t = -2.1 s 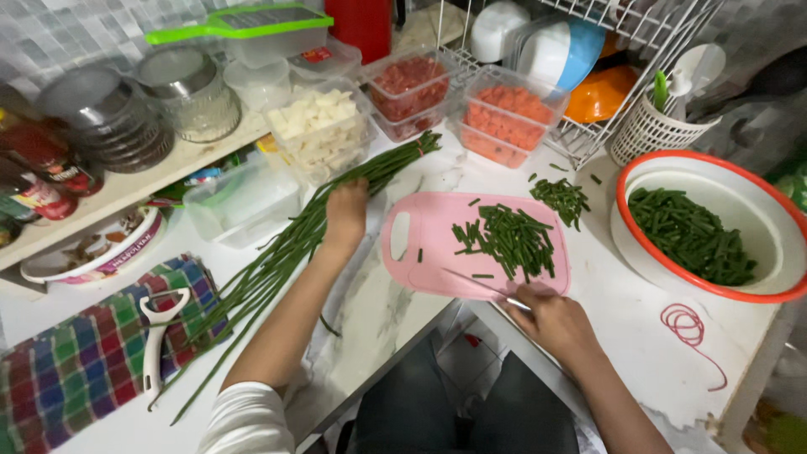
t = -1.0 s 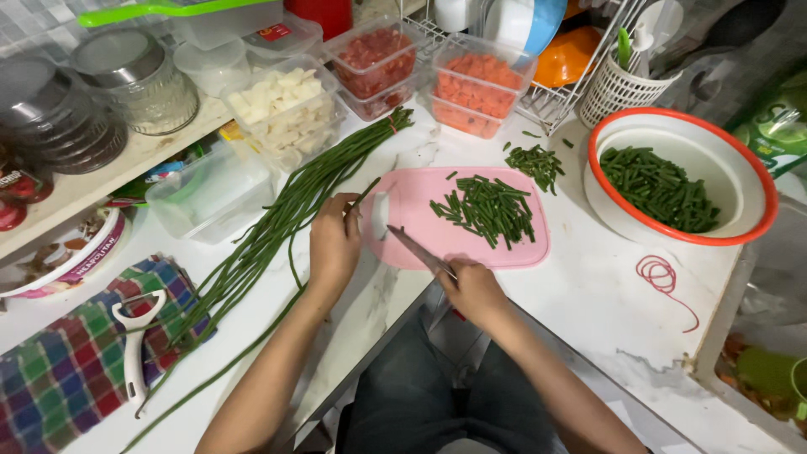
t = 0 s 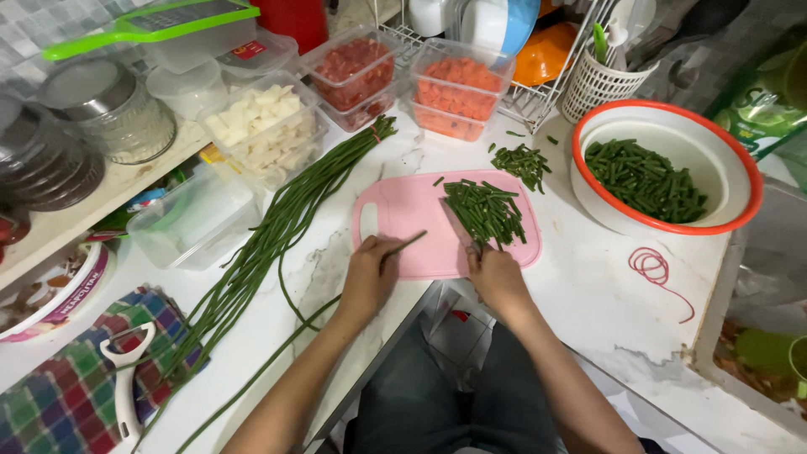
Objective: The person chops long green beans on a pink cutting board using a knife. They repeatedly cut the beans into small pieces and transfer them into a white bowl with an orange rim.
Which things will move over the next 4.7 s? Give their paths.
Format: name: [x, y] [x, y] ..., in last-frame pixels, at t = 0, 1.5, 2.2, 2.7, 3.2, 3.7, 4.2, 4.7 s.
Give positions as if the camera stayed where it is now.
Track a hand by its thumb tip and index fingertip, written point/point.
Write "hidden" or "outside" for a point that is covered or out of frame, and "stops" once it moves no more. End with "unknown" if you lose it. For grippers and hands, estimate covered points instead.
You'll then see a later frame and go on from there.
kitchen knife: [463, 232] [512, 229] [569, 203] [578, 204] [483, 249] [461, 249] [478, 250] [452, 249]
single long green bean: [303, 328] [311, 311] [323, 303] [323, 303] [318, 320] [319, 312] [314, 325] [332, 312]
left hand: [394, 257]/[407, 246] [447, 253]/[443, 233] [515, 151]/[506, 153] [432, 201]/[431, 198] [401, 260]/[412, 253] [397, 261]/[411, 254] [393, 275]/[410, 255] [400, 271]/[413, 251]
right hand: [464, 254]/[473, 274] [531, 263]/[532, 257] [576, 233]/[571, 252] [585, 238]/[578, 255] [494, 273]/[505, 279] [471, 271]/[485, 274] [493, 263]/[499, 266] [464, 269]/[475, 272]

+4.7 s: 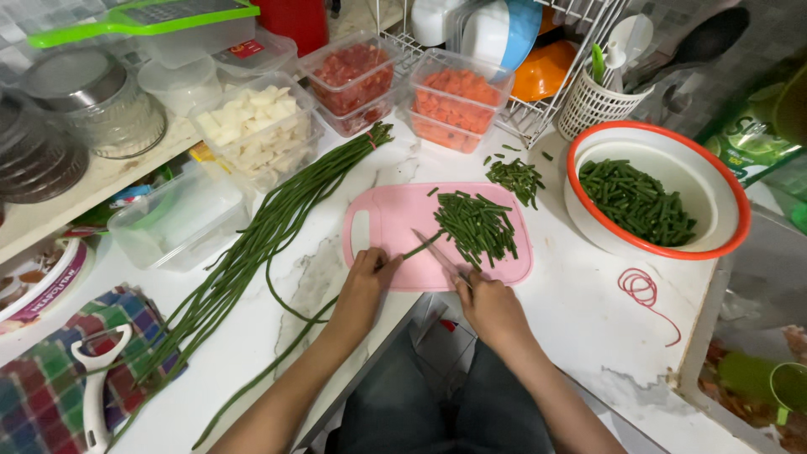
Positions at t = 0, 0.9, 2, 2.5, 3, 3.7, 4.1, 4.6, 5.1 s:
kitchen knife: [443, 260] [451, 263] [437, 258] [448, 255] [426, 256] [431, 254] [446, 249] [427, 254] [448, 252]
single long green bean: [315, 319] [321, 316] [333, 315] [334, 328] [330, 331] [336, 319] [331, 330] [334, 318] [339, 315]
left hand: [388, 279]/[402, 260] [396, 269]/[403, 260] [394, 269]/[406, 252] [381, 273]/[396, 251] [394, 265]/[400, 253] [394, 266]/[401, 251] [387, 273]/[400, 255] [392, 264]/[399, 252] [386, 277]/[400, 251]
right hand: [453, 282]/[464, 285] [460, 281]/[472, 284] [447, 280]/[458, 280] [452, 273]/[464, 275] [431, 278]/[444, 284] [432, 275]/[447, 278] [456, 273]/[465, 276] [430, 274]/[446, 280] [458, 276]/[468, 276]

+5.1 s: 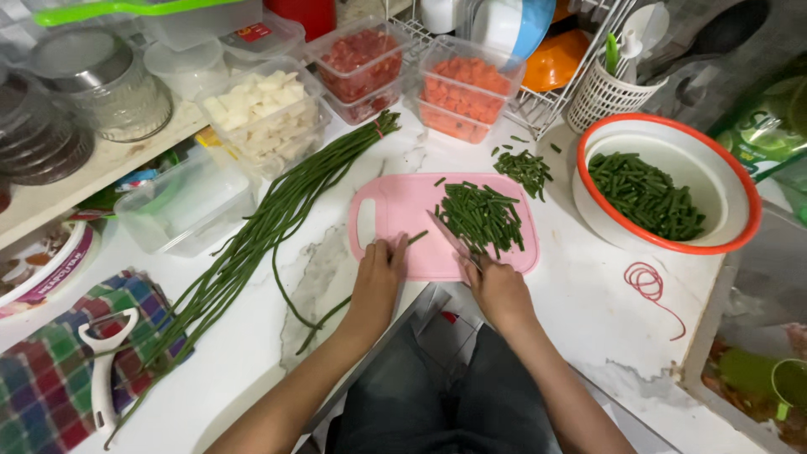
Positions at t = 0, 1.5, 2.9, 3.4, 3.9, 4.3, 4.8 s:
kitchen knife: [455, 241] [434, 249] [447, 249] [439, 250] [439, 253] [446, 245] [434, 249]
single long green bean: [345, 301] [351, 283] [352, 290] [413, 246] [412, 247] [413, 242] [416, 241]
right hand: [465, 265]/[474, 266] [438, 268]/[452, 272] [453, 269]/[466, 271] [442, 267]/[459, 271] [442, 273]/[458, 273] [460, 273]/[472, 277] [437, 268]/[452, 274]

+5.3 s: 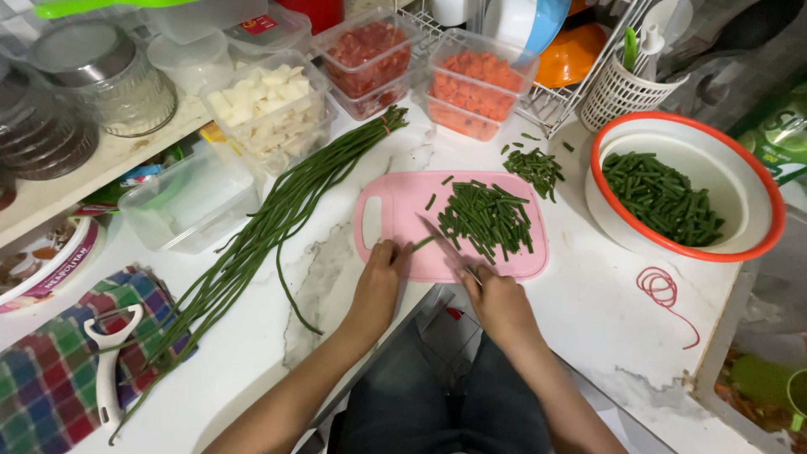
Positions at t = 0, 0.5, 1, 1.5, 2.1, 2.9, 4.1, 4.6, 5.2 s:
kitchen knife: [450, 251] [446, 259] [437, 256] [440, 257] [433, 259] [574, 196] [553, 212] [555, 216] [555, 237]
thick bunch of long green beans: [282, 218] [282, 218] [282, 218] [282, 218] [282, 218] [282, 218] [279, 211] [358, 158] [296, 231]
left hand: [399, 268]/[413, 247] [399, 265]/[409, 254] [411, 257]/[411, 254] [403, 270]/[411, 255] [406, 259]/[406, 253] [451, 219]/[449, 209] [353, 154]/[354, 147] [351, 141]/[350, 128] [392, 163]/[370, 138]
right hand: [461, 274]/[473, 279] [449, 270]/[464, 276] [442, 277]/[456, 283] [443, 280]/[458, 283] [438, 280]/[455, 284] [578, 226]/[572, 241] [553, 242]/[561, 261] [553, 242]/[562, 262] [545, 249]/[556, 256]

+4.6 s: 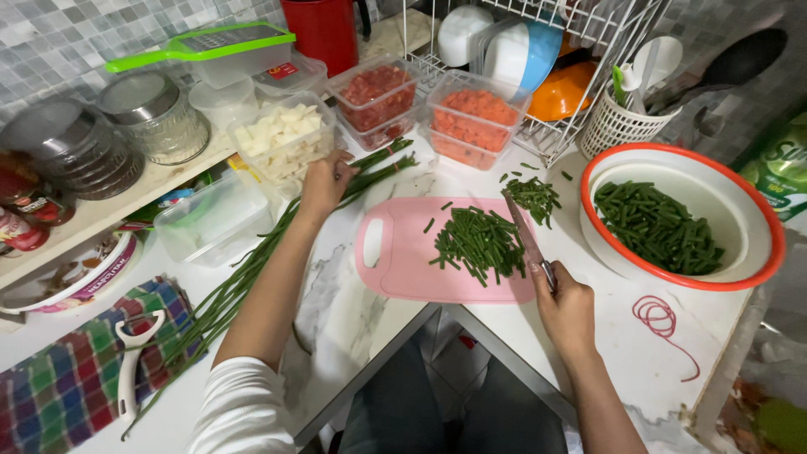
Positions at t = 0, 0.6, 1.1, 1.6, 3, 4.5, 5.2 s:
kitchen knife: [531, 242] [526, 262] [457, 292] [449, 279] [449, 280] [449, 280] [458, 281]
thick bunch of long green beans: [359, 187] [301, 252] [294, 282] [308, 298] [317, 315] [274, 278] [266, 265]
left hand: [354, 172]/[353, 160] [390, 192]/[371, 169] [376, 223]/[361, 211] [402, 264]/[389, 257] [420, 288]/[429, 257] [342, 218]/[337, 194] [336, 184]/[339, 172]
right hand: [535, 268]/[546, 288] [524, 274]/[536, 281] [472, 302]/[481, 296] [467, 295]/[470, 292] [438, 269]/[445, 271] [651, 314]/[638, 303] [483, 310]/[489, 293]

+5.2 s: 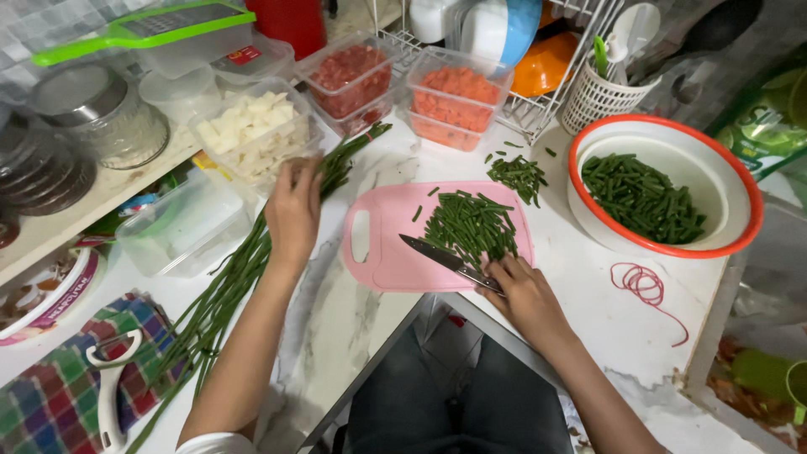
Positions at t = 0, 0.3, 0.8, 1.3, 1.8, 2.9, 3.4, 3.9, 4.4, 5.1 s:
kitchen knife: [459, 266] [461, 267] [462, 265] [472, 274] [479, 287] [733, 237] outside [746, 250] [799, 230] [773, 238]
pink cutting board: [438, 237] [438, 237] [438, 237] [438, 236] [437, 251] [533, 187] [558, 184] [575, 187] [575, 191] [598, 210]
thick bunch of long green beans: [252, 267] [256, 263] [295, 221] stops
pile of chopped green beans: [472, 227] [472, 227] [472, 227] [472, 227] [475, 236] [589, 167] [616, 166] [624, 167] [626, 168] [630, 185]
left hand: [318, 173]/[321, 160] [329, 205]/[331, 180] [353, 220]/[344, 208] [352, 238]/[346, 240] [343, 254]/[347, 257] [424, 175]/[425, 177] [459, 167]/[460, 167] [481, 170]/[482, 169] [476, 173]/[475, 171] [497, 183]/[495, 184]
right hand: [481, 292]/[486, 274] [482, 292]/[490, 277] [480, 289]/[486, 276] [495, 293]/[493, 274] [504, 301]/[500, 285] [712, 253]/[718, 240] [782, 266]/[792, 251] [728, 283]/[731, 268] [777, 260]/[791, 253] [755, 270]/[755, 252]

